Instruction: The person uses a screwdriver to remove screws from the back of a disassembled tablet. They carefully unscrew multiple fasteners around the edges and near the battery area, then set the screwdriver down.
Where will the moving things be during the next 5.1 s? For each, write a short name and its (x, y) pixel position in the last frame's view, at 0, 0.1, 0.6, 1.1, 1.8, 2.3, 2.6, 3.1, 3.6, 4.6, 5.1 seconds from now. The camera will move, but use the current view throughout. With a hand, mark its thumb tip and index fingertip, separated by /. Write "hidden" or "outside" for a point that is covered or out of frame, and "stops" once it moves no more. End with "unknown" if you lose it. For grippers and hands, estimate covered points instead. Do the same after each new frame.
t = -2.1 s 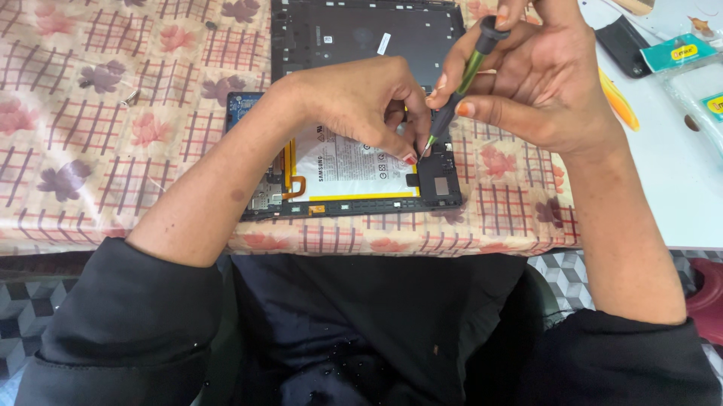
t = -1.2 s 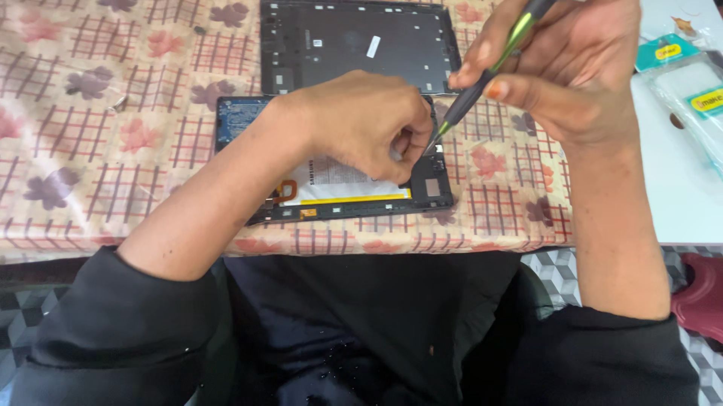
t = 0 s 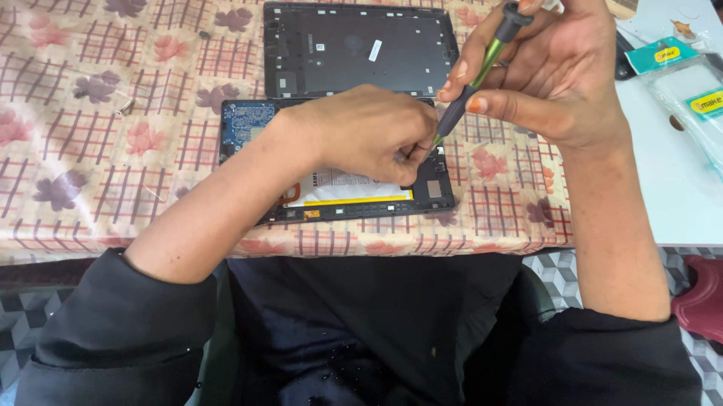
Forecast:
green and black precision screwdriver: (473, 85) (474, 88) (447, 132) (444, 140) (449, 143) (449, 146) (453, 163) (443, 151) (443, 159) (446, 143) (454, 138)
left hand: (405, 173)/(405, 159) (408, 164)/(410, 153) (377, 66)/(375, 50) (360, 45)/(368, 28) (355, 49)/(366, 35) (362, 52)/(369, 35) (408, 105)/(413, 82) (412, 178)/(431, 147) (414, 179)/(430, 151) (407, 196)/(419, 175) (406, 199)/(423, 173)
right hand: (474, 95)/(510, 25) (474, 98)/(512, 24) (454, 144)/(483, 65) (447, 154)/(479, 81) (452, 156)/(486, 85) (453, 161)/(485, 89) (468, 177)/(496, 126) (451, 166)/(481, 100) (465, 185)/(471, 113) (457, 154)/(485, 89) (462, 149)/(492, 79)

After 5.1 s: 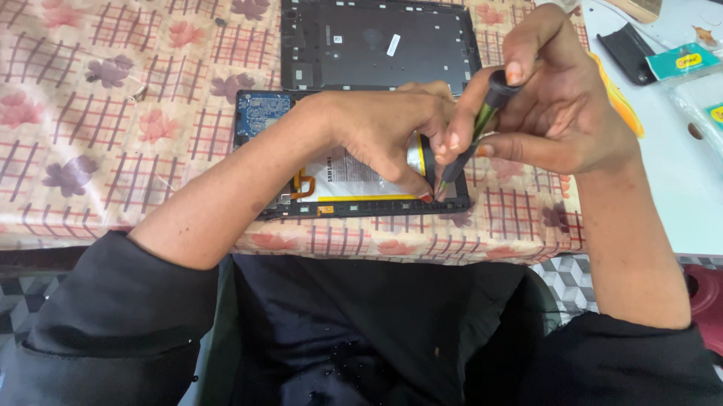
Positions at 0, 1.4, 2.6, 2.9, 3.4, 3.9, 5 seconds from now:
green and black precision screwdriver: (473, 138) (494, 137) (489, 153) (500, 168) (514, 177) (503, 166) (567, 67)
left hand: (418, 198)/(436, 173) (433, 150)/(441, 136) (375, 38)/(381, 25) (369, 40)/(377, 30) (405, 77)/(410, 59) (426, 210)/(454, 195) (450, 171)/(470, 150)
right hand: (480, 149)/(516, 79) (500, 158)/(535, 78) (484, 181)/(522, 108) (508, 192)/(539, 146) (541, 189)/(572, 152) (518, 184)/(549, 137) (579, 65)/outside

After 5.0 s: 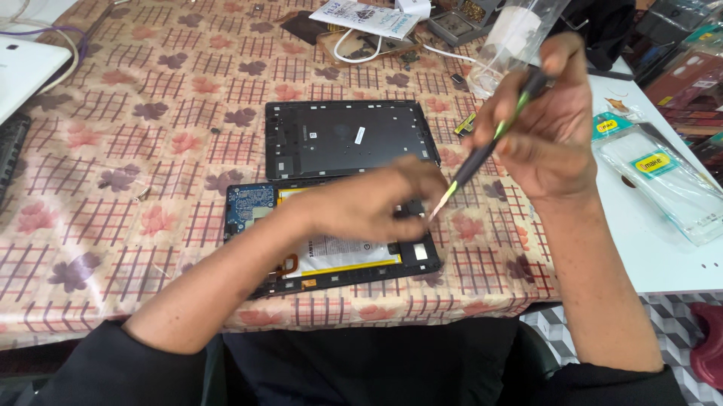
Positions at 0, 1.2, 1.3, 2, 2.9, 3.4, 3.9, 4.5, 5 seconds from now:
green and black precision screwdriver: (493, 142) (414, 154) (417, 156) (428, 162) (383, 127) (379, 235) (386, 231) (377, 140) (354, 136)
opened tablet with exposed battery: (329, 241) (329, 241) (329, 241) (329, 241) (374, 231) stops
left hand: (422, 229)/(436, 210) (329, 115)/(339, 108) (330, 114)/(339, 107) (342, 190)/(350, 165) (344, 204)/(346, 179) (343, 200)/(346, 172) (342, 205)/(342, 178) (329, 154)/(334, 153) (329, 189)/(332, 170)
right hand: (500, 141)/(540, 74) (423, 148)/(436, 114) (422, 151)/(433, 114) (429, 161)/(435, 125) (390, 116)/(421, 77) (380, 268)/(341, 225) (417, 293)/(356, 232) (369, 141)/(346, 105) (345, 129)/(363, 82)

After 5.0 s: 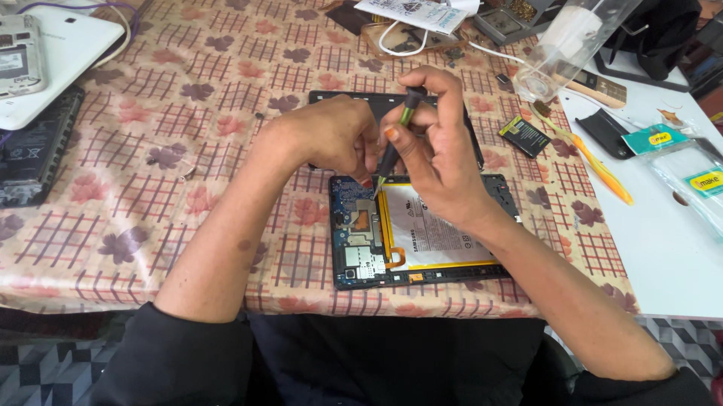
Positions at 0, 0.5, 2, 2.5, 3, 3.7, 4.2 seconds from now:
green and black precision screwdriver: (398, 135) (396, 138) (388, 143) (395, 138) (418, 115) (412, 113) (349, 124)
left hand: (362, 187)/(366, 167) (356, 180)/(369, 165) (356, 195)/(357, 175) (363, 200)/(359, 176) (366, 204)/(366, 193) (348, 137)/(353, 124) (348, 139)/(346, 115)
right hand: (389, 127)/(412, 81) (386, 133)/(419, 95) (386, 155)/(409, 97) (383, 161)/(414, 93) (414, 127)/(458, 61) (407, 116)/(460, 67) (344, 135)/(372, 70)

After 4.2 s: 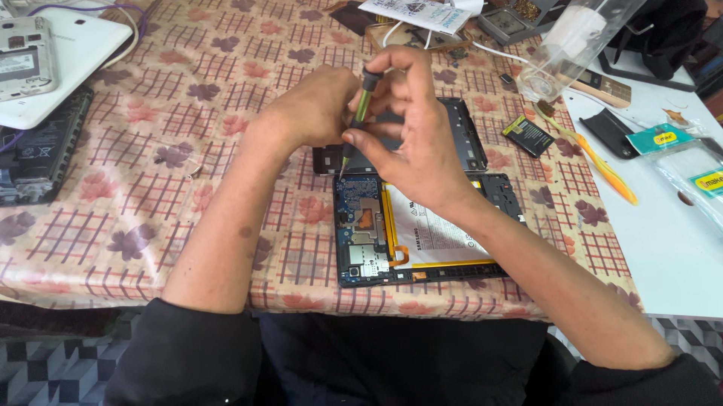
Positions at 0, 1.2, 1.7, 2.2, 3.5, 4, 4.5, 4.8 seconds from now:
green and black precision screwdriver: (356, 124) (362, 129) (369, 122) (374, 127) (356, 125) (357, 121) (364, 122) (399, 89)
left hand: (354, 140)/(352, 116) (337, 171)/(342, 156) (332, 175)/(337, 162) (331, 173)/(336, 161) (329, 174)/(332, 157) (327, 182)/(336, 164) (334, 183)/(332, 167) (335, 182)/(337, 171)
right hand: (351, 135)/(379, 71) (356, 138)/(387, 81) (353, 124)/(383, 75) (353, 116)/(373, 83) (344, 147)/(370, 71) (354, 141)/(380, 69) (358, 132)/(392, 75) (390, 100)/(439, 38)

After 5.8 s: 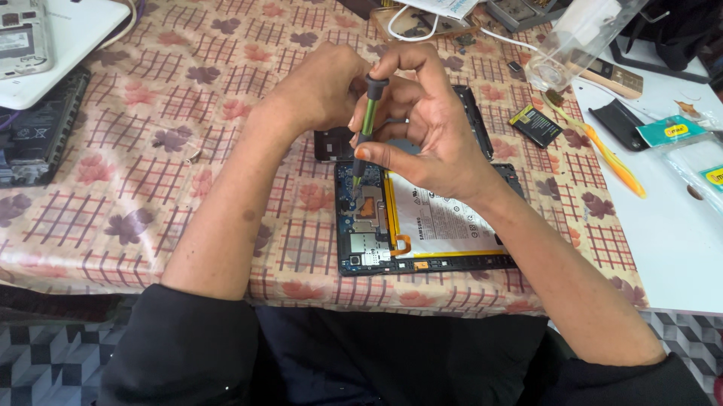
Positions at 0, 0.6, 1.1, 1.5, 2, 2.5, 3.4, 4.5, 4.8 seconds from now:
green and black precision screwdriver: (365, 135) (364, 138) (366, 135) (362, 135) (368, 142) (360, 152) (363, 149) (421, 64) (423, 74)
left hand: (358, 110)/(361, 95) (345, 141)/(349, 125) (347, 174)/(353, 151) (347, 175)/(356, 149) (349, 179)/(351, 162) (345, 169)/(360, 152) (345, 174)/(356, 156) (367, 147)/(377, 140) (353, 183)/(363, 168)
right hand: (359, 152)/(385, 83) (359, 155)/(384, 84) (356, 154)/(385, 82) (350, 155)/(379, 79) (364, 159)/(382, 91) (361, 176)/(372, 98) (363, 169)/(379, 98) (415, 71)/(474, 3) (415, 79)/(469, 2)

